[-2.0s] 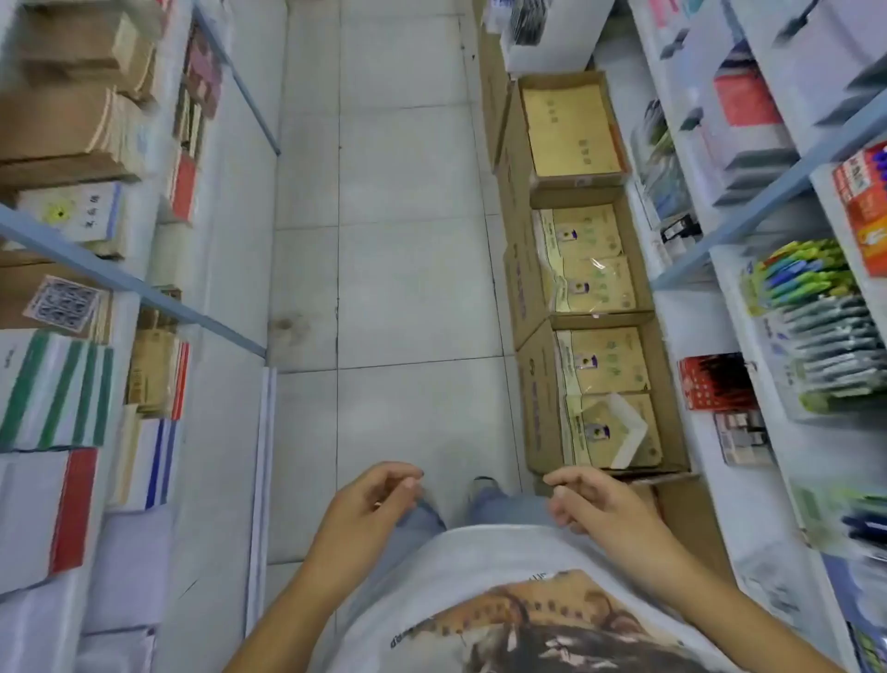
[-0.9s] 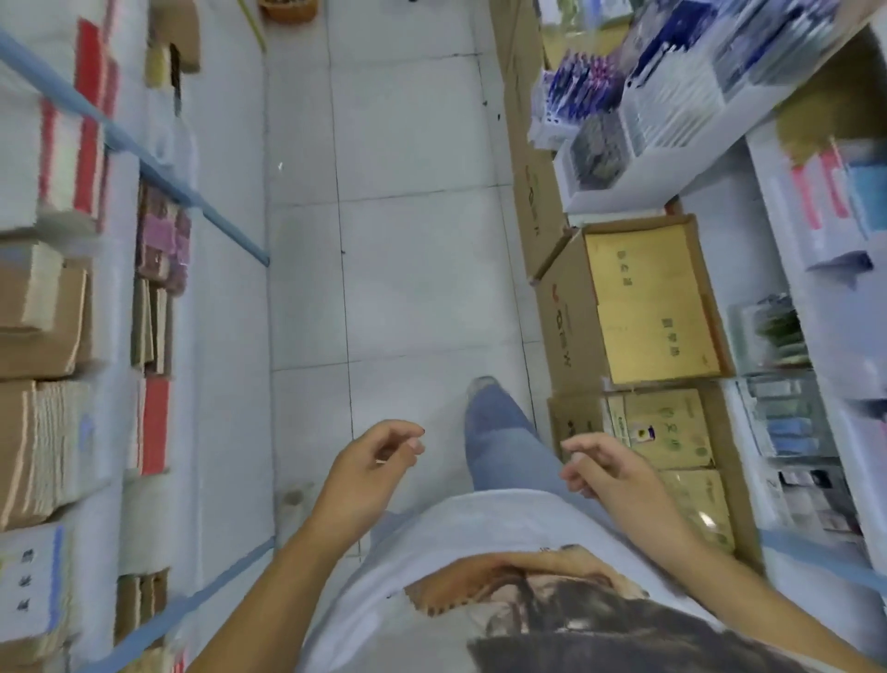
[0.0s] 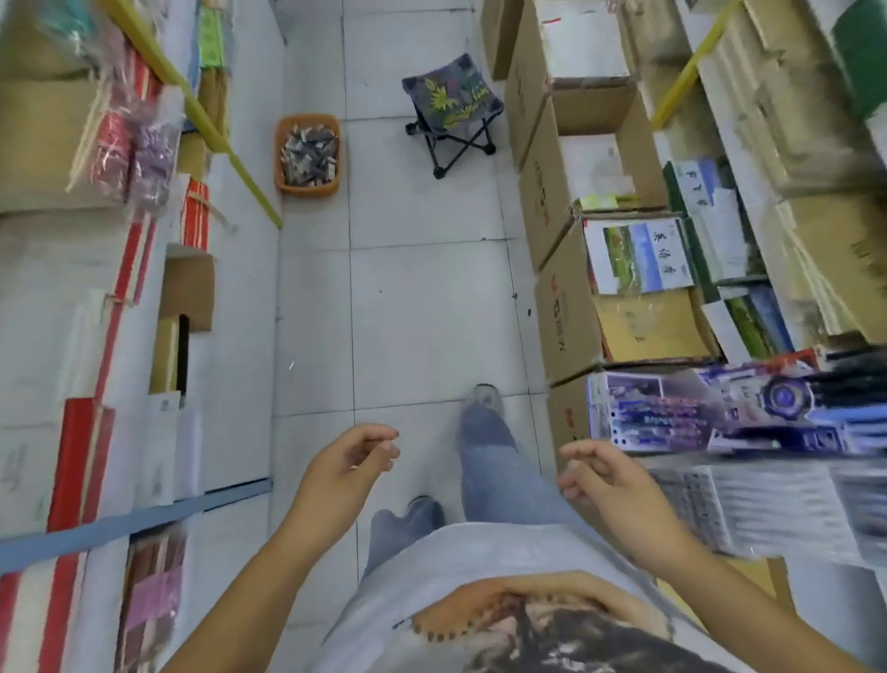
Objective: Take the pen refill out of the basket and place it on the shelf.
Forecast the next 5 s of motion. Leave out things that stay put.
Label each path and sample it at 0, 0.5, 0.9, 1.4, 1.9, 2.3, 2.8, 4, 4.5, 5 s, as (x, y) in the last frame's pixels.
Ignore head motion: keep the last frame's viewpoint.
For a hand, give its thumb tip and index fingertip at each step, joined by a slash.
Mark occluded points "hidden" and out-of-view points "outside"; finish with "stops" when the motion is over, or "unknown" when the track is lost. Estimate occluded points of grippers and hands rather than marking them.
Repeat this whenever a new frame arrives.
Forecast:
clear refill case with white cap: hidden hidden hidden hidden hidden hidden hidden (316, 134) (281, 97) (265, 38)
left hand: (384, 443)/(396, 438) (336, 252)/(344, 246) (312, 80)/(319, 72) outside outside outside (292, 98)/(291, 95) (303, 169)/(298, 165) (283, 116)/(282, 119) (254, 40)/(256, 46)
right hand: (573, 470)/(559, 457) (480, 168)/(466, 164) (446, 63)/(433, 57) outside outside outside (287, 56)/(287, 63) (311, 138)/(304, 140) (277, 106)/(268, 107) (251, 45)/(247, 38)

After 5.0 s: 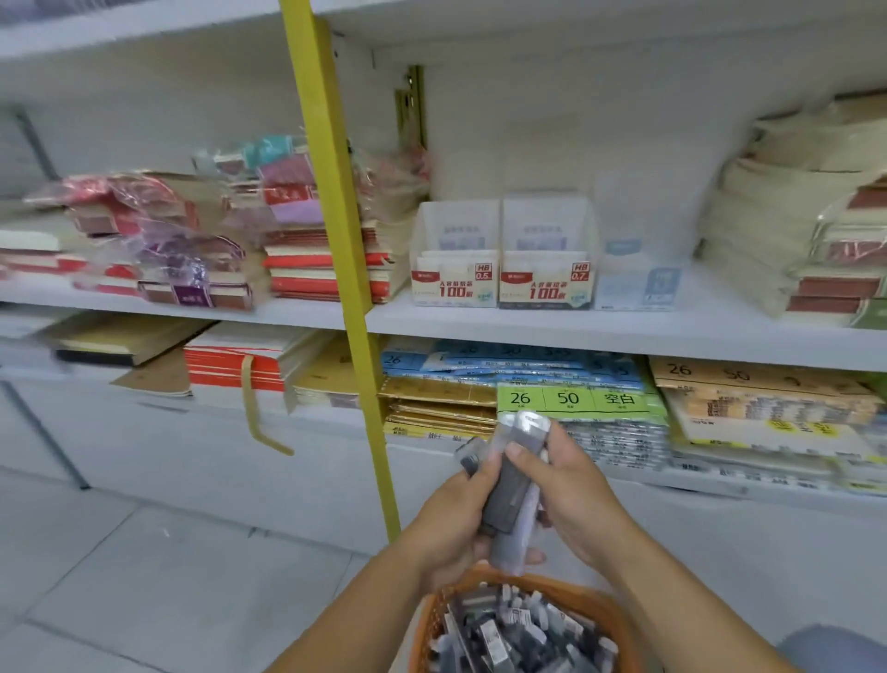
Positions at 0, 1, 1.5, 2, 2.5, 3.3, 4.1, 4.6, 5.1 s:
clear refill case with white cap: (516, 475) (509, 366) (480, 182) (432, 230) (415, 210) (415, 210) hidden hidden hidden
clear refill case with white cap: hidden (442, 393) (416, 310) (404, 291) (418, 288) (451, 200) (429, 226) (429, 226) hidden
clear refill case with white cap: hidden (389, 375) (362, 308) (352, 290) (366, 286) (402, 321) (418, 294) (429, 276) (444, 191)
clear refill case with white cap: hidden (422, 374) (383, 291) (374, 274) (392, 269) (394, 278) (390, 274) (392, 292) (377, 280)
left hand: (504, 447)/(535, 467) (452, 388)/(442, 362) (409, 296)/(401, 290) (398, 279)/(385, 271) (419, 278)/(410, 268) (418, 283)/(432, 287) (399, 279)/(411, 280) (424, 288)/(432, 279) (387, 274)/(393, 276)
right hand: (502, 445)/(501, 428) (526, 361)/(517, 331) (492, 172)/(506, 144) (431, 212)/(425, 202) (420, 250)/(404, 232) (466, 179)/(469, 156) (432, 196)/(428, 185) (435, 232)/(426, 228) (465, 158)/(467, 137)

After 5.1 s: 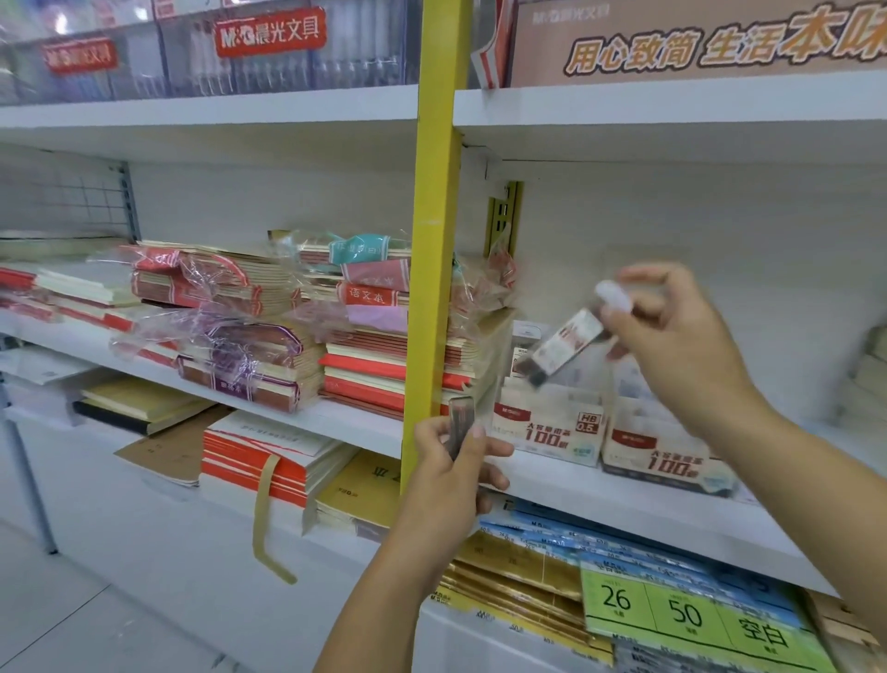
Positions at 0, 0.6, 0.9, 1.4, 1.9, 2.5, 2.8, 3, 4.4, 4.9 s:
clear refill case with white cap: (571, 337) (522, 353) (523, 356) (523, 356) (523, 356) (523, 356) hidden hidden hidden hidden
clear refill case with white cap: (462, 423) (463, 435) (471, 429) (517, 434) (533, 415) (579, 317) (536, 336) (525, 344) hidden hidden
left hand: (477, 420)/(481, 420) (472, 434)/(485, 427) (476, 423)/(494, 410) (538, 447)/(533, 403) (514, 442)/(498, 415) (523, 426)/(515, 368) (529, 440)/(524, 380) (528, 438)/(521, 379) outside outside
right hand: (600, 301)/(608, 280) (525, 321)/(520, 318) (535, 323)/(519, 314) (553, 379)/(529, 375) (573, 400)/(578, 378) (568, 320)/(580, 259) (537, 320)/(534, 292) (520, 332)/(515, 309) outside outside

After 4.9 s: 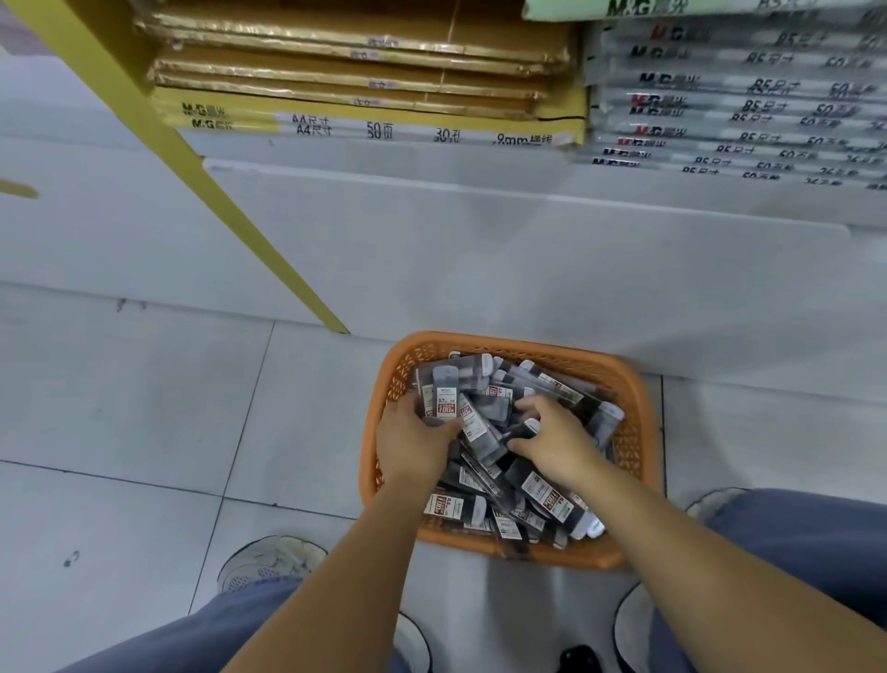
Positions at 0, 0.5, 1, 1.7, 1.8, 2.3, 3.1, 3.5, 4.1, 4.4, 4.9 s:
clear refill case with white cap: hidden (527, 423) (596, 389) hidden hidden hidden hidden hidden hidden hidden hidden
dark refill case with grey cap: hidden hidden (438, 471) hidden (190, 478) hidden hidden hidden hidden hidden hidden
bunch of clear refill cases: (443, 398) (411, 380) (429, 319) hidden hidden hidden hidden hidden hidden hidden hidden
left hand: (458, 418)/(433, 402) (431, 387)/(423, 359) (447, 345)/(449, 343) unknown
right hand: (505, 440)/(512, 403) (527, 421)/(526, 413) (619, 380)/(614, 361) unknown

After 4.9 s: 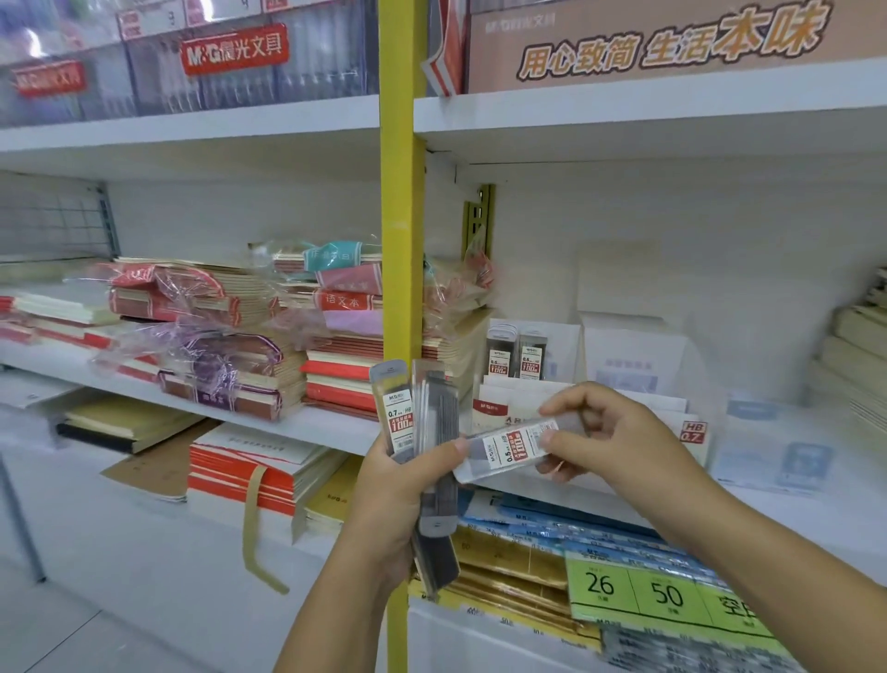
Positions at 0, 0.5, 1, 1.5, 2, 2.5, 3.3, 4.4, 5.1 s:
clear refill case with white cap: (517, 445) (565, 321) (530, 355) stops
clear refill case with grey cap: hidden hidden (455, 441) (488, 437) (518, 445) (511, 460) (611, 336) (606, 365) (606, 365)
clear refill case with grey cap: hidden hidden hidden hidden (446, 456) (430, 454) (494, 442) (590, 506) (601, 519)
dark refill case with grey cap: (435, 555) (438, 537) (430, 539) (445, 550) (434, 568) (440, 558) (476, 539) (524, 622) (519, 626)
bunch of clear refill cases: (398, 412) (404, 404) (410, 410) (437, 415) (416, 422) (390, 423) (465, 408) (556, 463) (534, 470)
left hand: (473, 452)/(448, 416) (465, 426)/(444, 404) (468, 436)/(442, 413) (508, 455)/(487, 420) (491, 458)/(468, 429) (470, 453)/(436, 422) (521, 426)/(500, 407) (617, 495)/(602, 474) (585, 486)/(575, 481)
right hand: (533, 438)/(535, 419) (558, 319)/(560, 252) (528, 338)/(528, 316) (472, 428)/(480, 361) (546, 422)/(556, 404) (518, 498)/(516, 439) (616, 319)/(620, 301) (599, 472)/(607, 414) (631, 464)/(633, 424)

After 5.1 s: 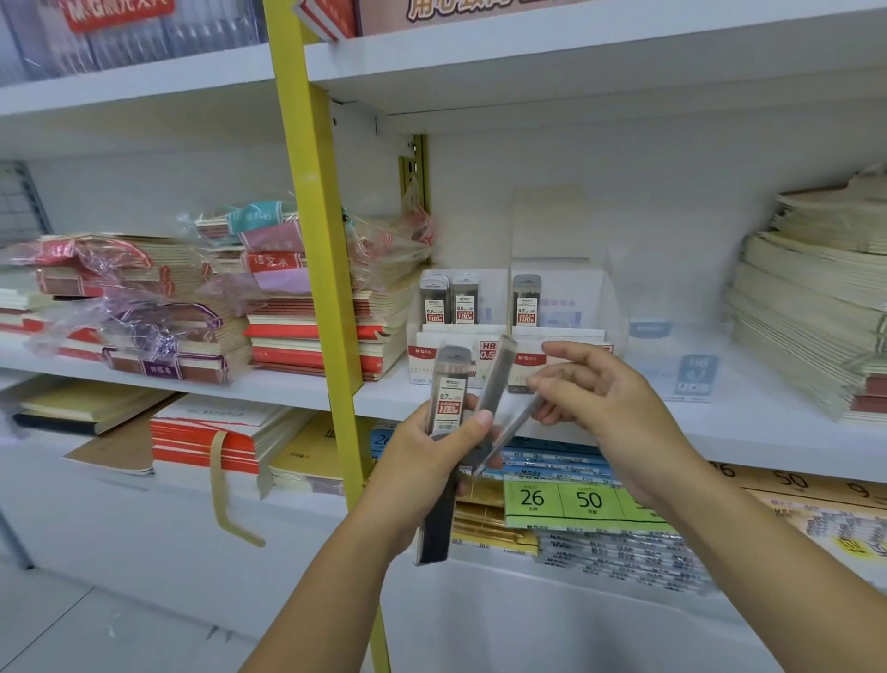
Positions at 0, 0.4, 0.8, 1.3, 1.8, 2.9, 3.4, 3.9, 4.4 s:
clear refill case with grey cap: (510, 432) (513, 399) (545, 300) (524, 300) (516, 299) (516, 299) hidden hidden hidden
clear refill case with grey cap: (489, 395) (452, 374) (451, 358) (448, 355) (507, 397) (563, 263) (531, 296) (524, 301) (524, 301)
dark refill case with grey cap: (437, 525) (435, 504) (434, 483) (428, 465) (436, 510) (469, 480) (465, 427) (484, 433) (519, 476)
bunch of clear refill cases: (449, 395) (413, 378) (415, 361) (413, 356) (456, 385) (449, 366) (431, 351) (429, 368) (435, 440)
left hand: (493, 404)/(488, 402) (465, 394)/(453, 377) (457, 372)/(450, 358) (453, 365)/(449, 354) (498, 399)/(499, 395) (486, 414)/(484, 383) (460, 379)/(462, 356) (472, 393)/(481, 371) (468, 437)/(476, 425)
right hand: (536, 382)/(538, 348) (530, 408)/(532, 362) (543, 295)/(557, 232) (527, 287)/(520, 276) (513, 374)/(514, 328) (557, 275)/(572, 173) (530, 287)/(527, 262) (481, 430)/(502, 399) (514, 488)/(498, 452)

